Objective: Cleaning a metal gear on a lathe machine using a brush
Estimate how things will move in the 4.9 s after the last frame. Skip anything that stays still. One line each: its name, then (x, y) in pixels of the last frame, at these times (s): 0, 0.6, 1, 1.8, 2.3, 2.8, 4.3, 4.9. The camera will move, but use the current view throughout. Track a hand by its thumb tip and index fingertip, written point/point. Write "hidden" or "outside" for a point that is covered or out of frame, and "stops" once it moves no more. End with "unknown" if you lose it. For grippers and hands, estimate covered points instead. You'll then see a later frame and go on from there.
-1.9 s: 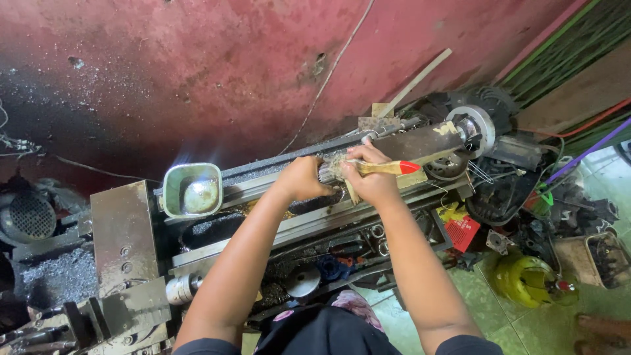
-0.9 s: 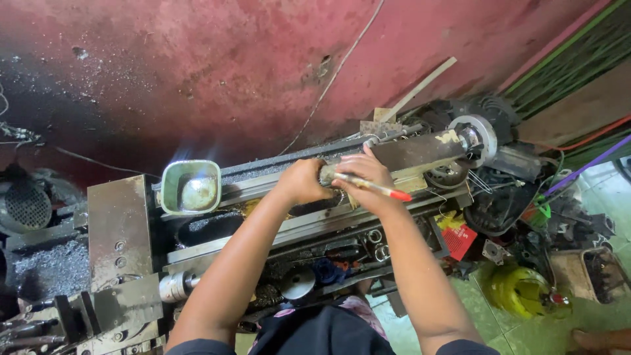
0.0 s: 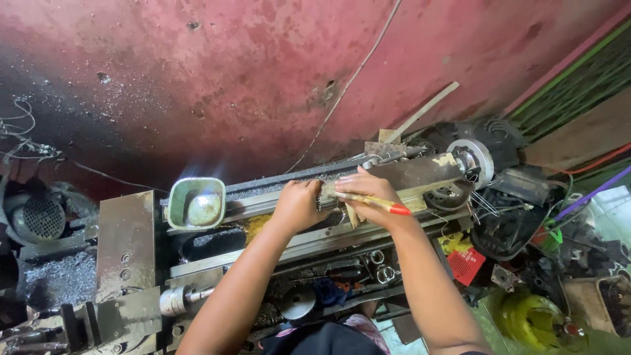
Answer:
wooden paintbrush with red tip: (363, 199) (365, 196) (368, 194) (374, 193) (375, 190) (365, 199) (367, 198) (376, 193)
left hand: (325, 216)/(319, 192) (329, 217)/(318, 194) (330, 216)/(322, 191) (330, 214)/(326, 185) (329, 213)/(326, 184) (328, 214)/(325, 180) (326, 215)/(317, 190) (328, 216)/(319, 192)

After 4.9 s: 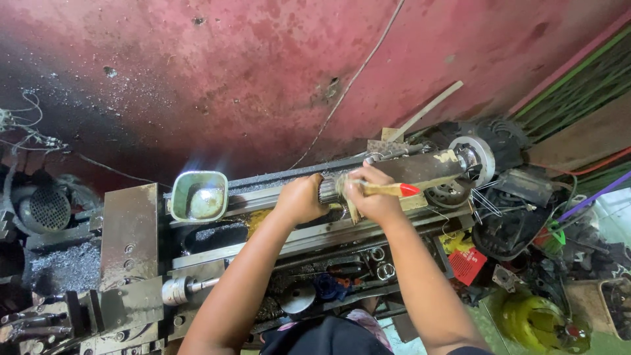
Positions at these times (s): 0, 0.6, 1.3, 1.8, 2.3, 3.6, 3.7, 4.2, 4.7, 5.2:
left hand: (329, 210)/(320, 187) (328, 208)/(325, 183) (326, 163)/(324, 180) (330, 214)/(321, 182) (334, 205)/(323, 188) (333, 209)/(326, 191) (332, 209)/(327, 193) (337, 206)/(326, 191) stops
right hand: (347, 185)/(348, 183) (339, 193)/(342, 188) (336, 192)/(339, 184) (343, 190)/(347, 188) (341, 188)/(346, 185) (336, 190)/(342, 183) (337, 190)/(342, 183) (341, 189)/(346, 183) (340, 190)/(345, 184) (344, 184)/(349, 181)

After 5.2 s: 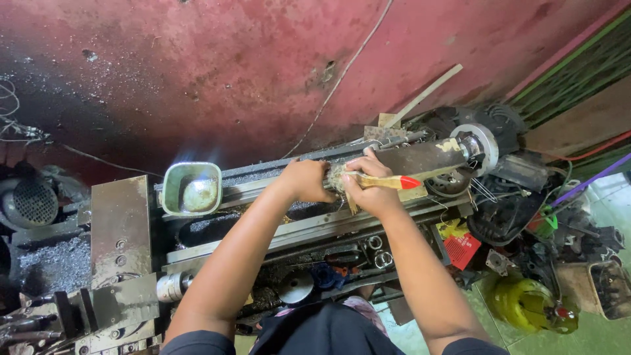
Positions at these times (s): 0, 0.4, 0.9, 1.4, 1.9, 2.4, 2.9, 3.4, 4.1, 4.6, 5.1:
wooden paintbrush with red tip: (374, 181) (374, 180) (372, 181) (363, 190) (360, 203) (361, 205) (365, 205) (364, 207) (372, 200) (366, 200) (364, 203)
right hand: (344, 176)/(349, 173) (346, 178)/(351, 176) (338, 177)/(345, 174) (332, 191)/(337, 186) (331, 202)/(332, 193) (337, 197)/(330, 193) (341, 204)/(335, 192) (342, 201)/(334, 191) (348, 201)/(339, 185) (343, 200)/(334, 185) (342, 205)/(334, 190)

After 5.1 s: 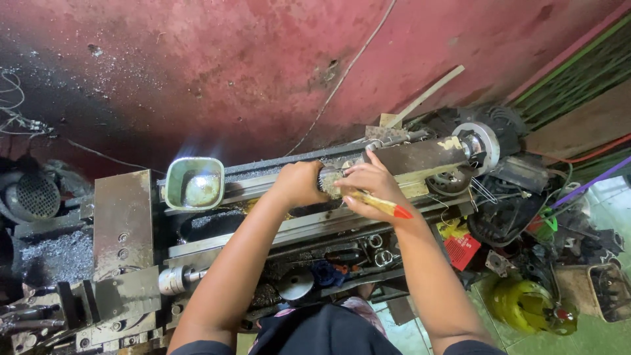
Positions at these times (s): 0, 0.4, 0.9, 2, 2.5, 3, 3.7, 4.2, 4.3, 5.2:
wooden paintbrush with red tip: (367, 198) (371, 198) (368, 198) (376, 191) (378, 185) (375, 185) (376, 180) (377, 183) (374, 184) (369, 183)
left hand: (330, 199)/(322, 174) (323, 192)/(321, 168) (323, 195)/(319, 173) (336, 191)/(325, 165) (337, 183)/(325, 169) (336, 153)/(329, 163) (329, 201)/(323, 165) (332, 198)/(321, 176) (333, 198)/(321, 178) (330, 196)/(329, 165)
right hand: (345, 200)/(337, 185) (346, 200)/(337, 188) (345, 201)/(336, 191) (349, 191)/(347, 181) (353, 181)/(350, 173) (350, 180)/(347, 172) (353, 176)/(351, 173) (350, 176)/(346, 171) (346, 178)/(345, 172) (344, 183)/(342, 177)

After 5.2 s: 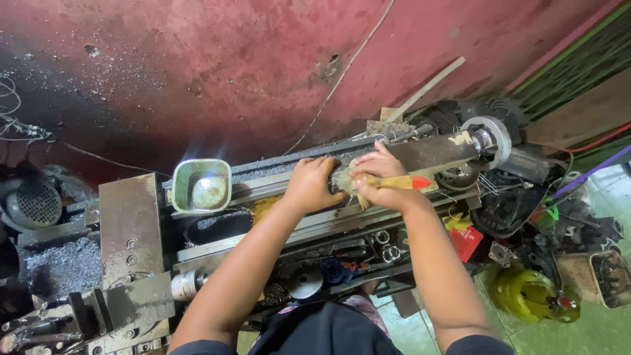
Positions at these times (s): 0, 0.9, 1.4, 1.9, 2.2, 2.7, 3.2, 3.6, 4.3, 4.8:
wooden paintbrush with red tip: (383, 182) (392, 181) (384, 184) (380, 189) (386, 186) (381, 187) (382, 188) (381, 188) (391, 181) (402, 167)
right hand: (357, 183)/(354, 177) (364, 181)/(359, 176) (357, 185)/(353, 175) (354, 193)/(349, 184) (356, 187)/(352, 177) (350, 188)/(351, 174) (353, 185)/(351, 176) (350, 191)/(352, 183) (360, 175)/(362, 173) (368, 170)/(369, 162)

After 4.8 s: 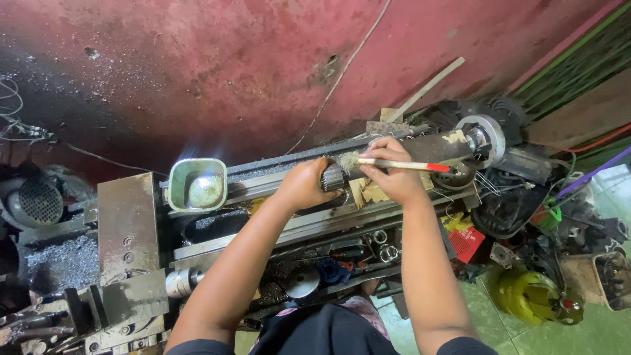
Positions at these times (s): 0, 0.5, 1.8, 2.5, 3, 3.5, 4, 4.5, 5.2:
wooden paintbrush with red tip: (393, 164) (377, 182) (375, 166) (380, 162) (375, 168) (383, 165) (384, 166) (383, 165) (376, 166)
right hand: (359, 167)/(361, 159) (353, 185)/(345, 175) (351, 172)/(350, 163) (354, 166)/(353, 159) (348, 173)/(346, 167) (360, 165)/(360, 162) (354, 171)/(355, 168) (354, 170)/(354, 166) (347, 170)/(348, 164)

